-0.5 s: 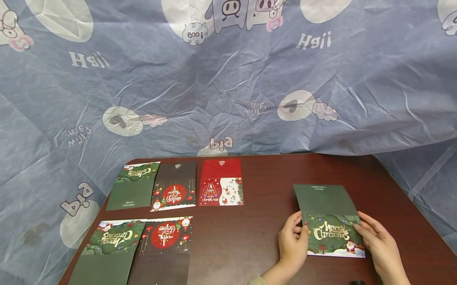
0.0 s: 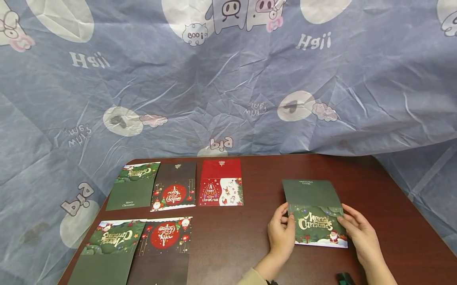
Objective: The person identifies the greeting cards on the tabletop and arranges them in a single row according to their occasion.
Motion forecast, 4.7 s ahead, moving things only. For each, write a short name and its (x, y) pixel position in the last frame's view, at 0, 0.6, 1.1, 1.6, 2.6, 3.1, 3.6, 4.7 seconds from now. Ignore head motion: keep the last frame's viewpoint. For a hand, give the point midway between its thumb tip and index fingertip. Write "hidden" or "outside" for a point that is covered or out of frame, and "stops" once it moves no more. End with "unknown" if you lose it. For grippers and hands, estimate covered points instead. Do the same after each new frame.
green Merry Christmas card: (316, 210) (299, 200) (290, 193) (285, 187) (276, 181) (271, 179) stops
left hand: (296, 209) (281, 199) (274, 193) (269, 187) (262, 179) (259, 177) (256, 175) (256, 180)
right hand: (344, 209) (328, 201) (320, 195) (314, 188) (303, 180) (298, 179) (296, 177) (299, 178)

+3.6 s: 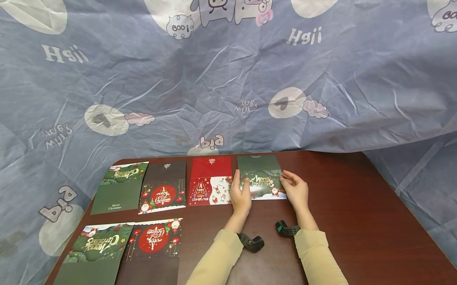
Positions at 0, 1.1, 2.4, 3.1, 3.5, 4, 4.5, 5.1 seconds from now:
left hand: (248, 174) (247, 179) (248, 198) (251, 215) (245, 225) (227, 232) (211, 236) (197, 236)
right hand: (287, 175) (291, 176) (291, 190) (284, 197) (276, 201) (270, 204) (259, 209) (247, 216)

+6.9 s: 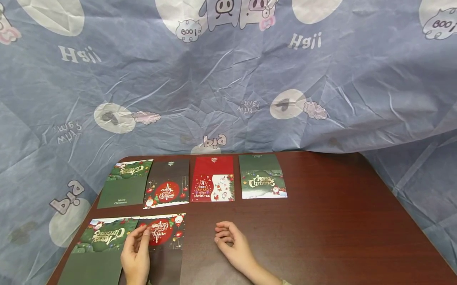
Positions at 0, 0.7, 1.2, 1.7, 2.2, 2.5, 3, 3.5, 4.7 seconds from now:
dark brown Christmas card with red circle: (155, 251) (155, 251) (155, 251) (155, 251) (155, 251) (156, 250) (161, 250) (163, 250) (165, 248)
left hand: (150, 228) (138, 233) (138, 234) (140, 234) (141, 234) (142, 234) (143, 234) (145, 236) (147, 235)
right hand: (220, 233) (207, 243) (199, 247) (195, 248) (193, 249) stops

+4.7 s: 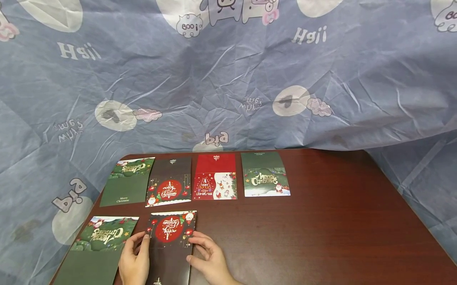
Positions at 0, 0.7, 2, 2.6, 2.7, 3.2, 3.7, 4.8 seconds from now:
dark brown Christmas card with red circle: (168, 247) (175, 247) (178, 243) (186, 239) (188, 238) (193, 236) (197, 233) (215, 227)
left hand: (150, 233) (158, 232) (157, 230) (163, 229) (164, 231) (171, 232) (175, 231) (194, 226)
right hand: (193, 249) (194, 250) (205, 239) (214, 233) (215, 233) (221, 230) (225, 227) (243, 220)

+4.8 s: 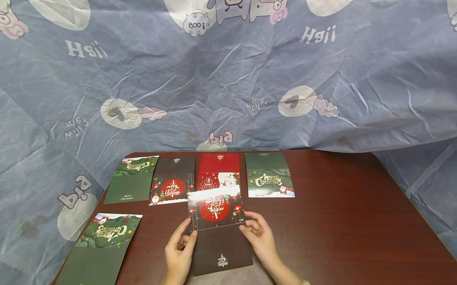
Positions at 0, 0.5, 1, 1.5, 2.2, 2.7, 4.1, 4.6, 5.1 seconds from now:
dark brown Christmas card with red circle: (218, 228) (228, 223) (237, 220) (248, 216) (264, 208) (272, 205) (298, 194) (305, 191) (311, 188)
left hand: (197, 226) (208, 223) (218, 220) (228, 216) (247, 208) (255, 204) (281, 194) (284, 196) (284, 198)
right hand: (246, 221) (257, 216) (266, 212) (275, 210) (292, 203) (302, 200) (329, 193) (336, 192) (343, 190)

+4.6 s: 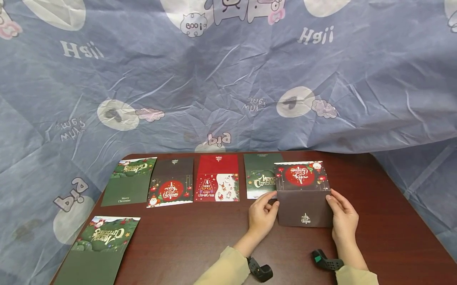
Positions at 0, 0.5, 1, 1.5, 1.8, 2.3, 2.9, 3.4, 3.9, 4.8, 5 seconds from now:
dark brown Christmas card with red circle: (303, 192) (310, 189) (315, 185) (317, 184) (318, 183) (319, 182) (318, 178) (316, 175) stops
left hand: (283, 198) (283, 199) (282, 201) (283, 206) (284, 209) (281, 218) (275, 222) (264, 226) (243, 227) (219, 228) (216, 227)
right hand: (335, 193) (341, 190) (347, 185) (348, 182) (349, 181) (349, 180) (347, 178) (345, 175) (344, 173) (348, 173) (348, 174)

